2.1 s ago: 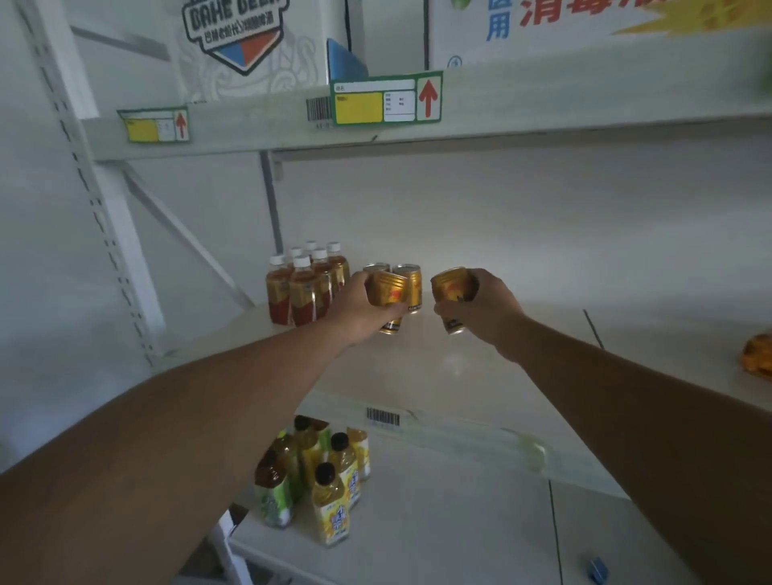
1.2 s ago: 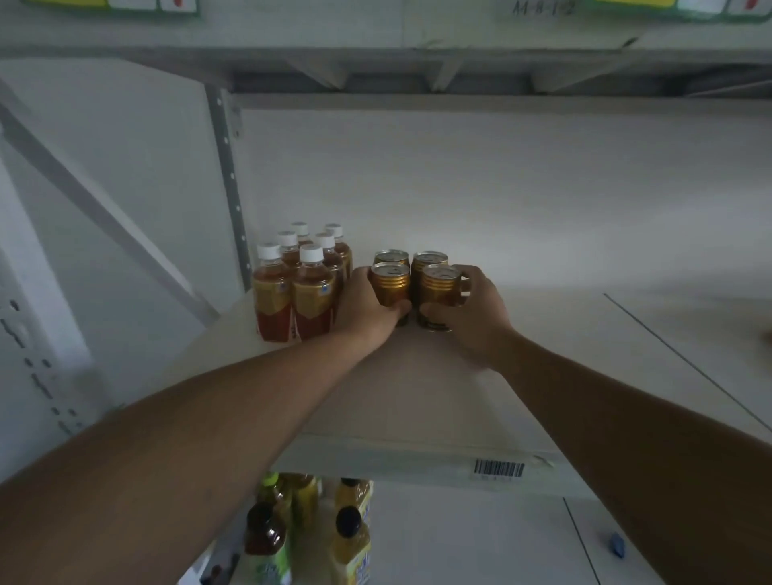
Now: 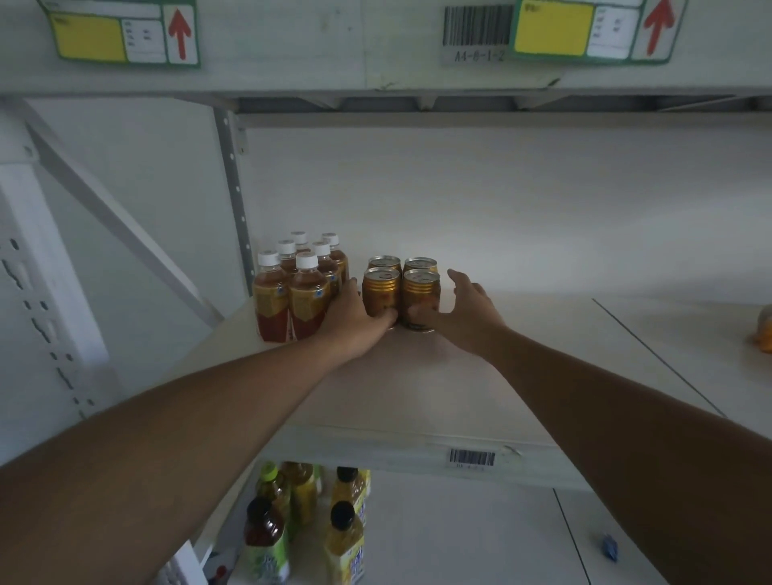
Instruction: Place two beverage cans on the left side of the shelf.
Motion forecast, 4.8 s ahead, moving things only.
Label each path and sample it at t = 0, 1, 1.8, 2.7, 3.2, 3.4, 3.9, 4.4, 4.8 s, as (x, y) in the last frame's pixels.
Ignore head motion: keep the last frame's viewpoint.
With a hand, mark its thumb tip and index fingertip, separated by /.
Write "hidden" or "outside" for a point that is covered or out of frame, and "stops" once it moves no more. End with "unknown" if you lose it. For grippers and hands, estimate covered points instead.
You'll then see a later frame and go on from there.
gold beverage can: hidden outside outside outside outside outside outside outside (694, 321)
left hand: (396, 310)/(362, 282) (661, 394)/(577, 337) outside outside outside outside outside outside (755, 328)/(686, 305)
right hand: (409, 309)/(451, 268) (701, 408)/(701, 355) outside outside outside outside outside outside outside

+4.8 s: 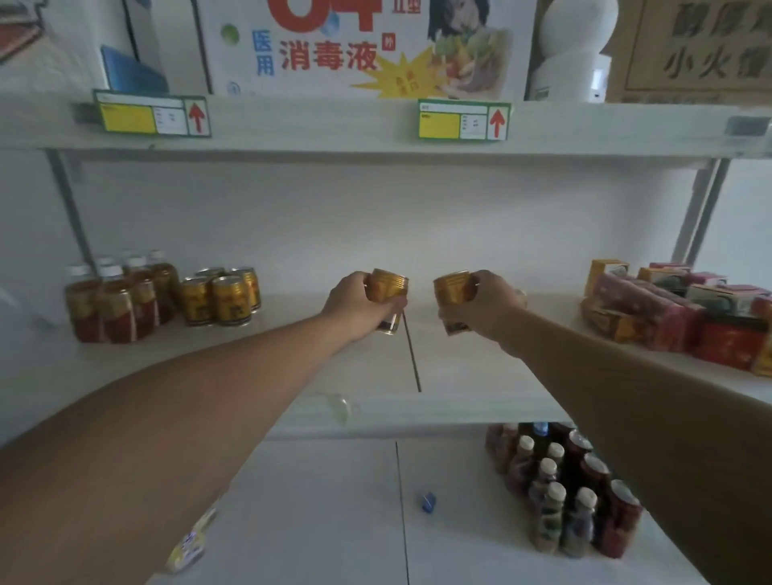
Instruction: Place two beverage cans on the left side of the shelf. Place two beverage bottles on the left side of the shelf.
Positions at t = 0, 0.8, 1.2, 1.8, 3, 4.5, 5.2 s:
gold beverage can: (387, 298) (180, 336) (152, 336) (170, 313) (192, 308) (181, 312) (181, 312)
gold beverage can: (455, 300) (268, 310) (239, 321) (232, 311) (239, 310) (233, 304) (233, 304)
left hand: (407, 299)/(383, 288) (203, 330)/(178, 313) (178, 328)/(152, 318) (183, 312)/(164, 298) (192, 314)/(180, 295) (272, 340)/(253, 330) (548, 343)/(505, 319)
right hand: (439, 313)/(463, 291) (238, 324)/(272, 286) (210, 335)/(243, 297) (200, 324)/(234, 289) (200, 328)/(235, 306) (297, 341)/(326, 319) (567, 334)/(565, 319)

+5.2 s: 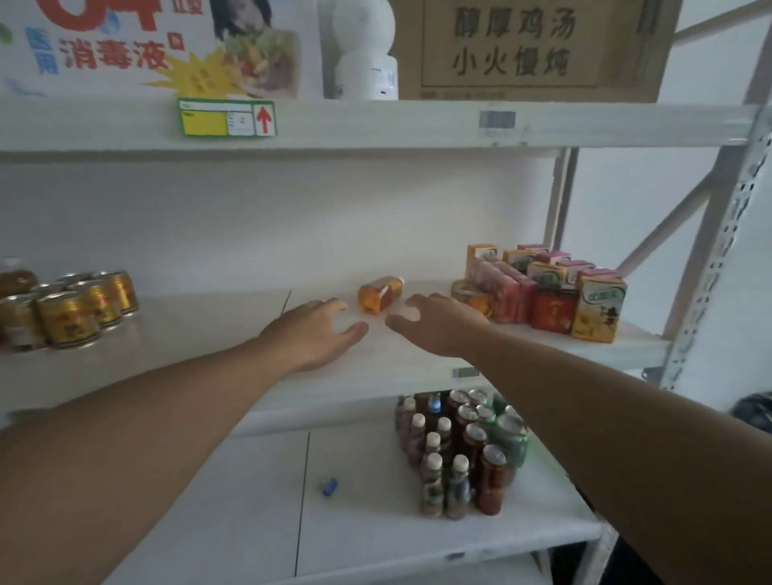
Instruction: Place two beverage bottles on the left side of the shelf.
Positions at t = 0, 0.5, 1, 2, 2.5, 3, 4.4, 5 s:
amber tea bottle with white cap: (381, 293) (381, 293) (398, 289) (383, 300) (317, 288) (141, 329) outside outside
amber tea bottle with white cap: (472, 297) (462, 292) (452, 288) (442, 303) (387, 288) (211, 319) outside outside
left hand: (367, 324)/(347, 305) (415, 296)/(396, 297) (402, 293)/(400, 278) (384, 301)/(367, 297) (331, 292)/(311, 295) (137, 332)/(118, 314) outside outside
right hand: (385, 314)/(402, 302) (432, 299)/(448, 289) (451, 296)/(454, 282) (440, 297)/(440, 292) (383, 272)/(387, 276) (208, 309)/(215, 307) outside outside

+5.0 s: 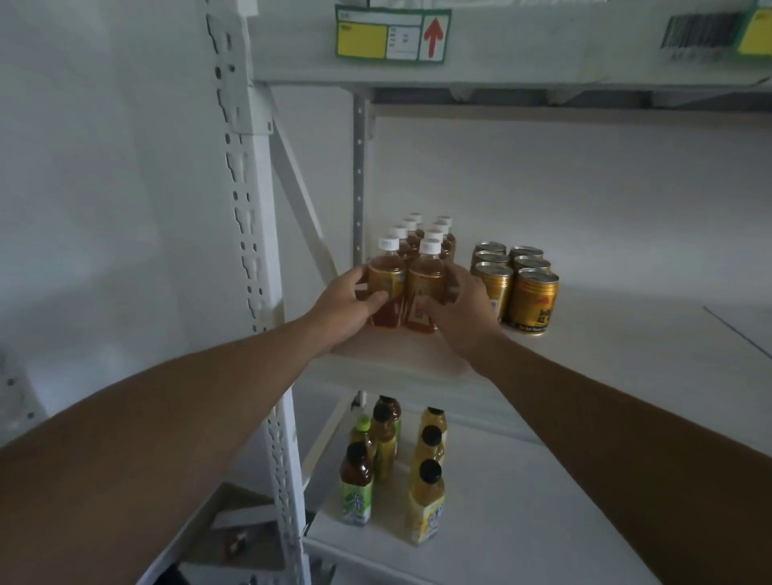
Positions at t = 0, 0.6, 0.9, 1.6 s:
right hand: (420, 297)/(436, 260) (415, 307)/(422, 282) (418, 307)/(429, 279) (410, 302)/(429, 274)

